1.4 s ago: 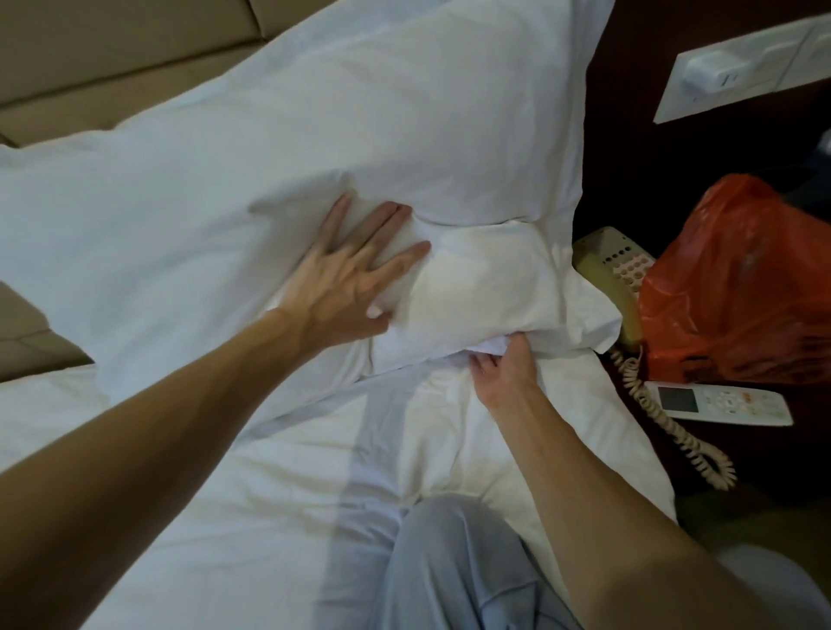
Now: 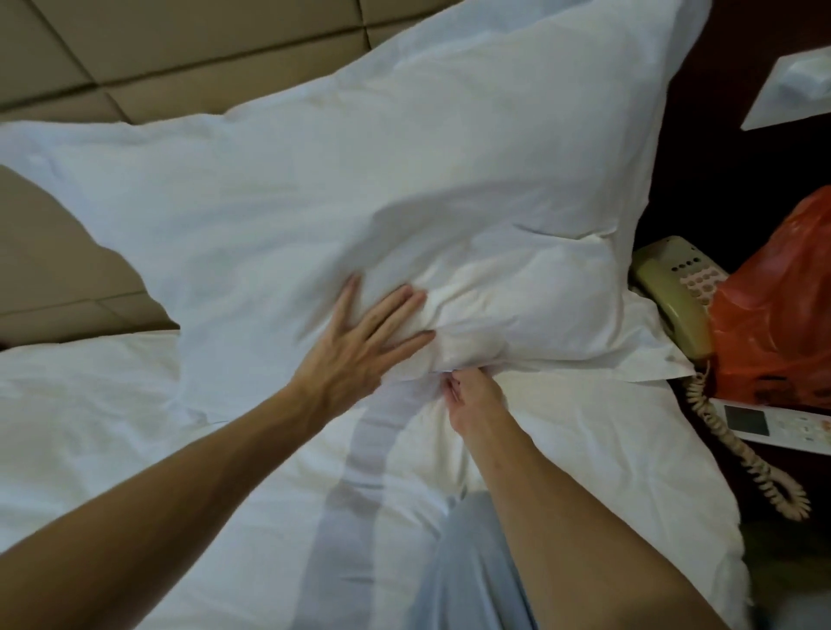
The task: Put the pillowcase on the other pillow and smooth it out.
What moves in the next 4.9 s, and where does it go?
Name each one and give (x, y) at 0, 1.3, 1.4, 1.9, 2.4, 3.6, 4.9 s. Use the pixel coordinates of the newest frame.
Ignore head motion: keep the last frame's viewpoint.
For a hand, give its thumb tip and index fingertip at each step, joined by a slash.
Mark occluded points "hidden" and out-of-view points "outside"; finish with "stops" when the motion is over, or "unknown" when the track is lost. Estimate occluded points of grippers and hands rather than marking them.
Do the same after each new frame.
white pillow: (403, 214) (388, 229) (389, 228) (389, 227) (365, 218) (381, 231) (379, 244)
left hand: (375, 371)/(432, 321) (288, 337)/(342, 298) (279, 327)/(326, 279) (279, 322)/(325, 263) (275, 237)/(261, 194) (179, 115)/(182, 147) (285, 295)/(261, 249)
right hand: (447, 361)/(457, 350) (429, 403)/(425, 409) (357, 409)/(357, 419) (312, 398)/(314, 404) (345, 309)/(353, 316) (501, 27)/outside (517, 221)/(545, 169)

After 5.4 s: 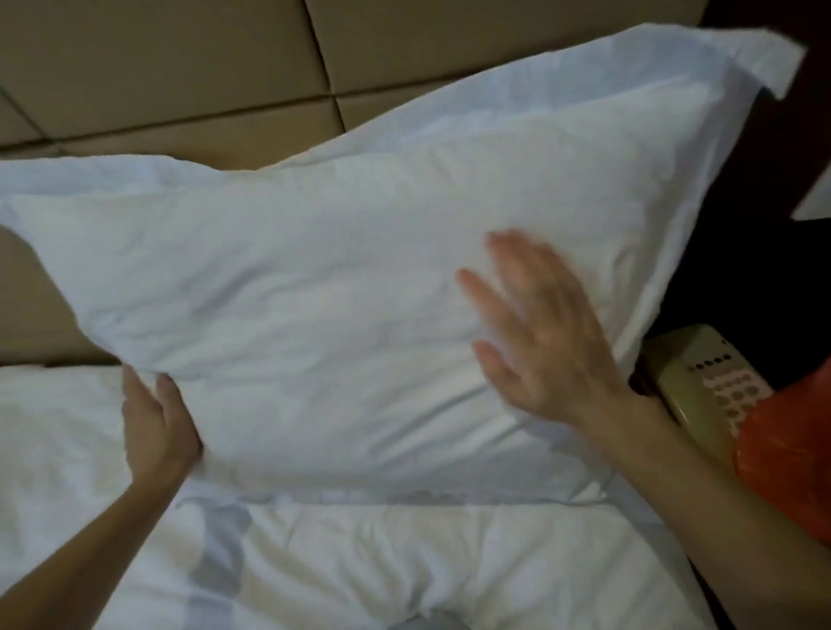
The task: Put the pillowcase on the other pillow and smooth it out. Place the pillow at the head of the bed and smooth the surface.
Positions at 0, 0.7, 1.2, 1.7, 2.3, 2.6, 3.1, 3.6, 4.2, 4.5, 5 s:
white pillow: (390, 305) (179, 451) stops
left hand: (162, 375)/(127, 361) (247, 538)/(203, 540) unknown
right hand: (477, 325)/(467, 263) (499, 335)/(454, 305) unknown

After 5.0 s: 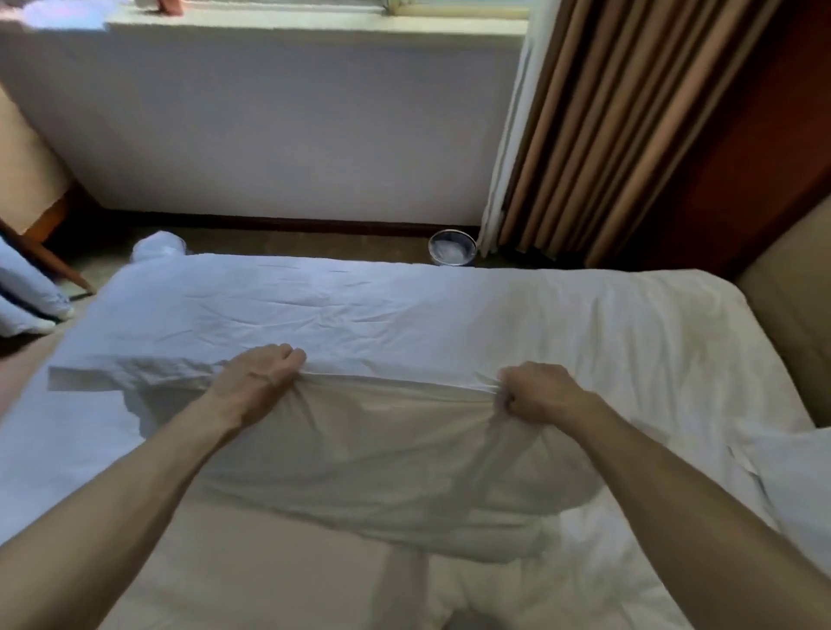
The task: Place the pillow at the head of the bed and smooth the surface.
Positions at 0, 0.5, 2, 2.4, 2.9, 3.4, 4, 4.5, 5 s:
white pillow: (383, 448) (481, 374) (827, 278) outside (827, 322) outside outside outside (760, 279)
left hand: (271, 383)/(281, 376) (423, 257)/(416, 254) (813, 154)/(822, 157) outside/(814, 263) (781, 360)/(763, 353) (764, 340)/(747, 336) (713, 343)/(703, 337) (691, 290)/(694, 275) (634, 251)/(625, 258)
right hand: (512, 400)/(507, 391) (621, 346)/(618, 339) outside outside outside outside (773, 347)/(771, 328) (640, 324)/(644, 309) (636, 326)/(640, 313)

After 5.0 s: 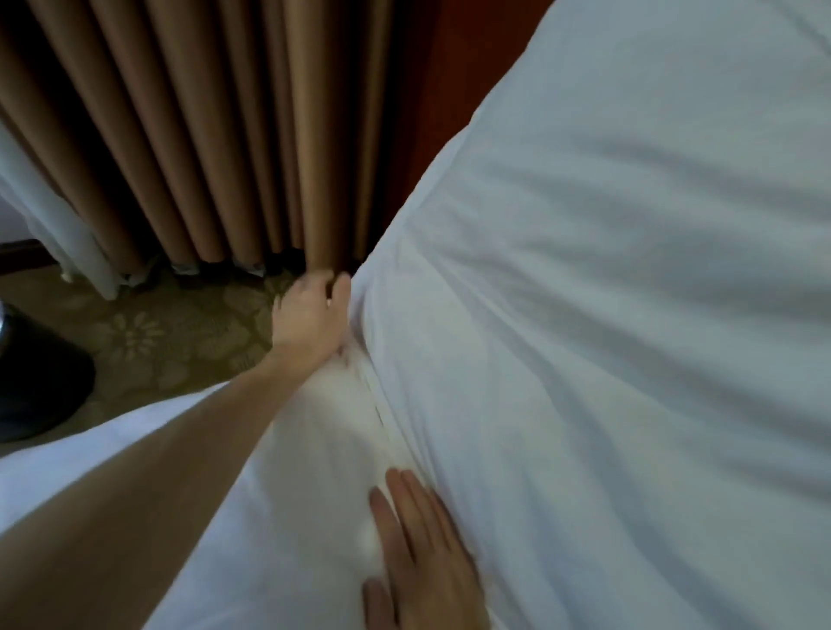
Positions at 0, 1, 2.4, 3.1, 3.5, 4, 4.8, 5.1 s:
white pillow: (636, 338) (794, 375) outside (799, 407) outside outside hidden hidden
left hand: (337, 277)/(333, 288) outside/(499, 0) outside/(830, 472) (710, 463)/(659, 393) outside/(808, 303) unknown
right hand: (369, 563)/(376, 487) (340, 574)/(338, 522) outside/(806, 184) (808, 27)/(765, 75) outside unknown

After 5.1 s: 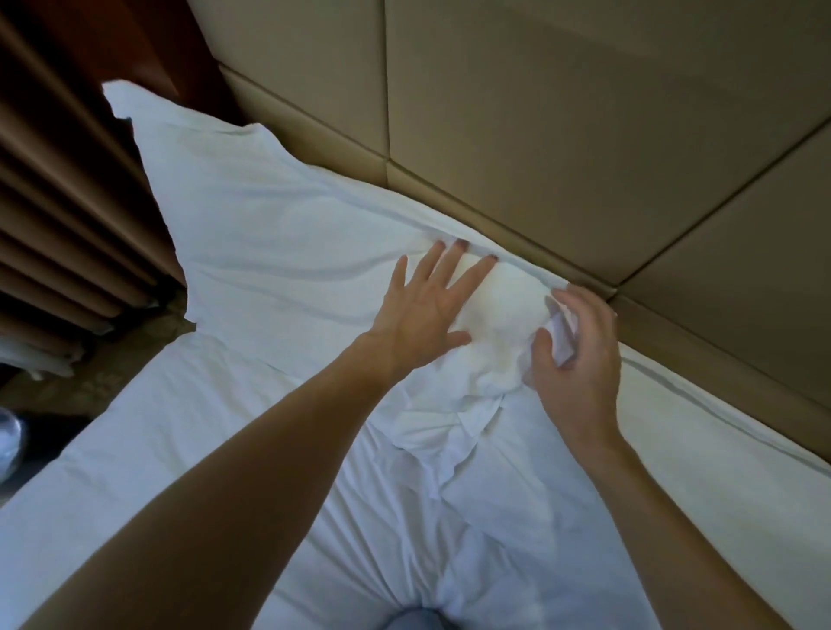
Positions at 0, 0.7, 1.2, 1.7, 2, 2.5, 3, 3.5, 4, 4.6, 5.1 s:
white pillow: (357, 279) (361, 281) (367, 279) (351, 298) (330, 313) (331, 285) (335, 267) (361, 286) (361, 286) (379, 275) (379, 285)
left hand: (471, 338)/(484, 254) (528, 303)/(534, 260) (474, 324)/(488, 260) (231, 441)/(234, 405) (289, 410)/(285, 392) (304, 365)/(289, 359) (326, 334)/(321, 335) (305, 324)/(301, 314) (315, 383)/(318, 376) (334, 365)/(341, 378) (328, 398)/(334, 406)
right hand: (541, 332)/(555, 297) (452, 417)/(466, 401) (428, 414)/(427, 405) (437, 312)/(429, 253) (398, 270)/(390, 219) (325, 195)/(350, 192) (356, 173)/(363, 173) (360, 253)/(336, 222) (357, 342)/(334, 309) (390, 419)/(384, 414) (381, 297)/(373, 302)

